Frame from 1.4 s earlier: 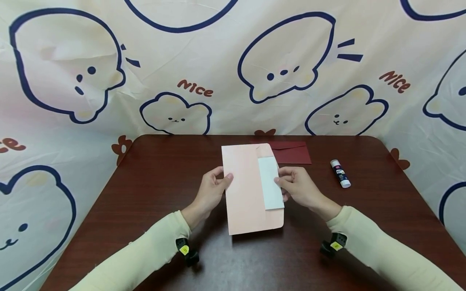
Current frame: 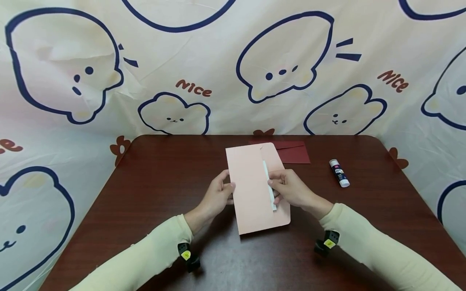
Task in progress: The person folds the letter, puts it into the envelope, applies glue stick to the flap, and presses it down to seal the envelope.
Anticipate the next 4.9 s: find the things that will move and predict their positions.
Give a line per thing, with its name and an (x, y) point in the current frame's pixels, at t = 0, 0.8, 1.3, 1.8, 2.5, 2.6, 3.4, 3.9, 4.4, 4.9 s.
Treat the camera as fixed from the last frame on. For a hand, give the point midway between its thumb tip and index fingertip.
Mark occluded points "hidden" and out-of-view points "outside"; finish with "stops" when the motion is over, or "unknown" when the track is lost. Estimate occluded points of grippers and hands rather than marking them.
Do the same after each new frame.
pink envelope: (257, 188) (257, 188) (254, 191) (246, 179) (235, 159) (236, 158) (248, 166) (251, 179) (254, 194) (255, 197)
left hand: (232, 176) (234, 179) (232, 181) (226, 175) (219, 167) (220, 166) (208, 165) (211, 185) (214, 203) (215, 206)
right hand: (261, 182) (261, 181) (259, 181) (260, 178) (271, 179) (270, 178) (276, 175) (280, 182) (281, 195) (282, 198)

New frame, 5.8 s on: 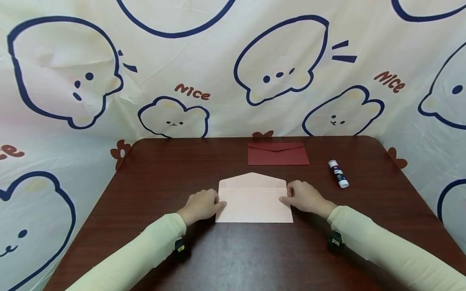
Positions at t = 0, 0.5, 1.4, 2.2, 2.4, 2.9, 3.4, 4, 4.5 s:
glue stick: (339, 174) (339, 174) (339, 174) (337, 170) (330, 168) (306, 174) (279, 193) (265, 204) (262, 207)
translucent glue stick cap: (333, 163) (333, 163) (333, 163) (331, 162) (324, 159) (298, 165) (265, 186) hidden hidden
left hand: (216, 208) (220, 204) (238, 214) (247, 220) (246, 215) (237, 201) (244, 185) (253, 204) (252, 206)
right hand: (280, 200) (284, 194) (330, 165) (333, 175) (327, 172) (303, 180) (274, 196) (256, 208) (255, 213)

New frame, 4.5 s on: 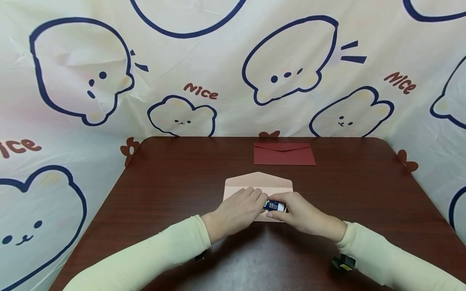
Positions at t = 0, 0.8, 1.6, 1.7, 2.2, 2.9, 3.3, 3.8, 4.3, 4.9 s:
glue stick: (269, 205) (265, 203) (266, 195) (267, 196) (264, 201) (265, 195) (270, 193) (273, 192) (274, 194) (276, 188)
translucent glue stick cap: hidden hidden hidden hidden hidden hidden (215, 175) (194, 173) (194, 180) (195, 180)
left hand: (258, 204) (258, 205) (257, 196) (257, 197) (255, 204) (241, 184) (216, 170) (196, 173) (195, 181) (221, 170)
right hand: (261, 211) (259, 209) (260, 202) (261, 203) (258, 207) (261, 200) (265, 196) (268, 196) (269, 197) (269, 191)

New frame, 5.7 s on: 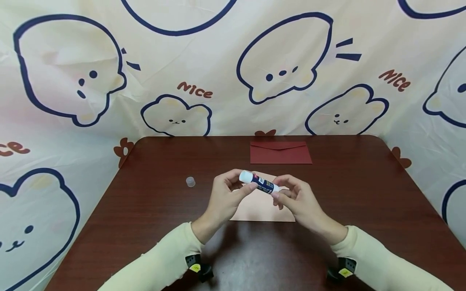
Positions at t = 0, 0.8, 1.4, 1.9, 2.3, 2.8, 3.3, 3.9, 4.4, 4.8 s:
glue stick: (261, 184) (261, 186) (264, 190) (263, 188) (266, 190) (277, 188) (284, 179) (274, 177) (254, 181) (247, 184)
left hand: (252, 180) (253, 184) (256, 186) (256, 186) (259, 190) (247, 193) (226, 200) (224, 207) stops
right hand: (267, 189) (265, 190) (269, 194) (268, 196) (267, 190) (277, 183) (283, 176) (270, 177) (247, 180) (241, 184)

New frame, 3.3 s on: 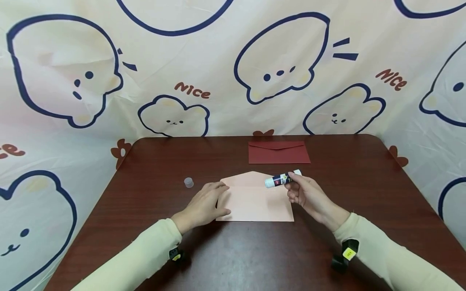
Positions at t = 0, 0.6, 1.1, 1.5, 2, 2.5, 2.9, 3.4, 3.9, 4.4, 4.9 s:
glue stick: (282, 179) (273, 177) (252, 181) (245, 184) (242, 184) (245, 184) (248, 184) (257, 184) (270, 184) (271, 183) (256, 179)
left hand: (225, 200) (223, 208) stops
right hand: (281, 176) (268, 177) (245, 181) (239, 184) (235, 188) (238, 187) (243, 187) (251, 188) (263, 187) (265, 186) (249, 181)

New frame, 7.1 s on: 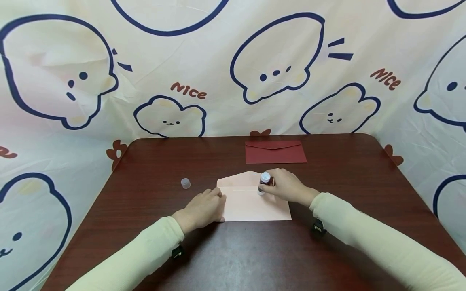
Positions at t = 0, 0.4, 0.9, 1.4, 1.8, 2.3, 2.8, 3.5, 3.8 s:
glue stick: (264, 184) (268, 180) (272, 175) (271, 178) (268, 177) (255, 178) stops
left hand: (218, 211) (219, 210) (219, 212) (219, 205) (229, 198) (251, 180) stops
right hand: (256, 187) (262, 182) (268, 175) (266, 177) (264, 176) (252, 180) (255, 193) stops

